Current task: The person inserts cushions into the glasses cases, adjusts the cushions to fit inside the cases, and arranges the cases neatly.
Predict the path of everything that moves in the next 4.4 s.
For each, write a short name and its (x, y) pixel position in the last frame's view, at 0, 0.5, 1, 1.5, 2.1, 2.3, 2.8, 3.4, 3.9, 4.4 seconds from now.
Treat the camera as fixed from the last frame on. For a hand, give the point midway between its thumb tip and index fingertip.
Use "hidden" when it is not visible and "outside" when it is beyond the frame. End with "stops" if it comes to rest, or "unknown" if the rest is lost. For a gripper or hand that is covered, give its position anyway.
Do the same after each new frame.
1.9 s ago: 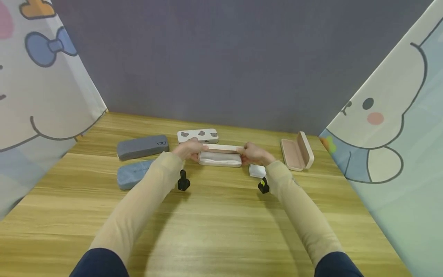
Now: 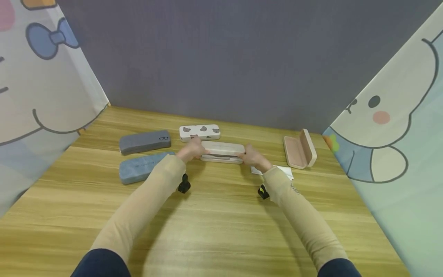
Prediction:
beige glasses case: (222, 152) (224, 152) (224, 152) (223, 152) (211, 149) (210, 149) (207, 149) stops
left hand: (203, 146) (204, 147) (203, 152) (201, 154) (190, 155) (188, 155) (186, 155) (193, 149) (218, 134) unknown
right hand: (238, 156) (239, 155) (242, 155) (242, 157) (226, 152) (225, 152) (222, 152) (231, 145) (268, 140) unknown

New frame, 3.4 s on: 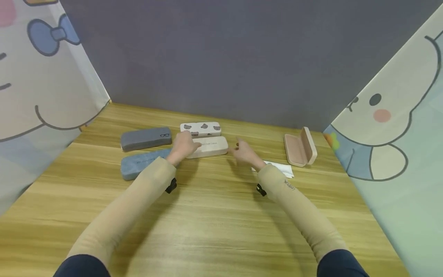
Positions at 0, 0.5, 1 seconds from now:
left hand: (194, 146) (219, 132) unknown
right hand: (232, 143) (268, 138) unknown

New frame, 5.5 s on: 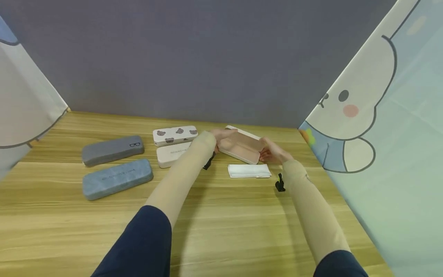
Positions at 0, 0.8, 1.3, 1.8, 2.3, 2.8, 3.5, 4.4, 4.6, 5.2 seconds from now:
white folded cloth cushion: (249, 171) (249, 171) (249, 171) (249, 171) (250, 170) (249, 170) (250, 171) (250, 170) (249, 166) (246, 153)
right hand: (261, 148) (256, 145) (265, 146) (270, 160) (268, 166) (268, 169) (269, 176) (271, 173) (271, 171) (268, 157)

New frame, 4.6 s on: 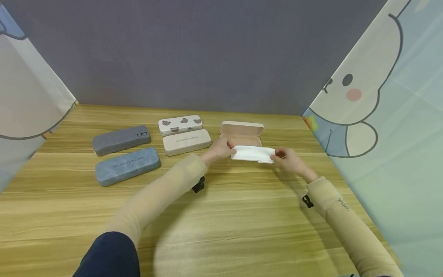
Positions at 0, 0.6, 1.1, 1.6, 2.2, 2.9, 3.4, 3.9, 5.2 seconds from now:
white folded cloth cushion: (253, 154) (249, 141) (246, 134) (244, 137) (242, 140) (243, 141) stops
left hand: (232, 152) (229, 138) (226, 131) (224, 135) (221, 139) (223, 138) (223, 137) (222, 138) (226, 125)
right hand: (274, 158) (271, 145) (266, 136) (262, 138) (259, 141) (259, 141) (259, 142) (261, 142) (263, 129)

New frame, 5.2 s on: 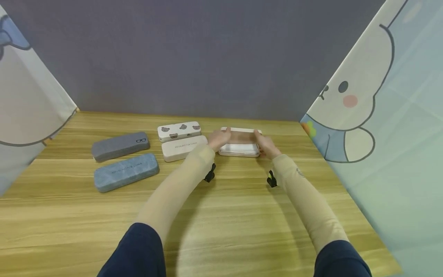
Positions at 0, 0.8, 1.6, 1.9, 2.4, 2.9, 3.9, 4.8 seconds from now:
left hand: (224, 130) (223, 130) (224, 140) (224, 141) (223, 144) (223, 145) (223, 151) (221, 151)
right hand: (260, 134) (256, 135) (256, 138) (256, 141) (257, 144) (256, 144) (256, 148) (257, 149)

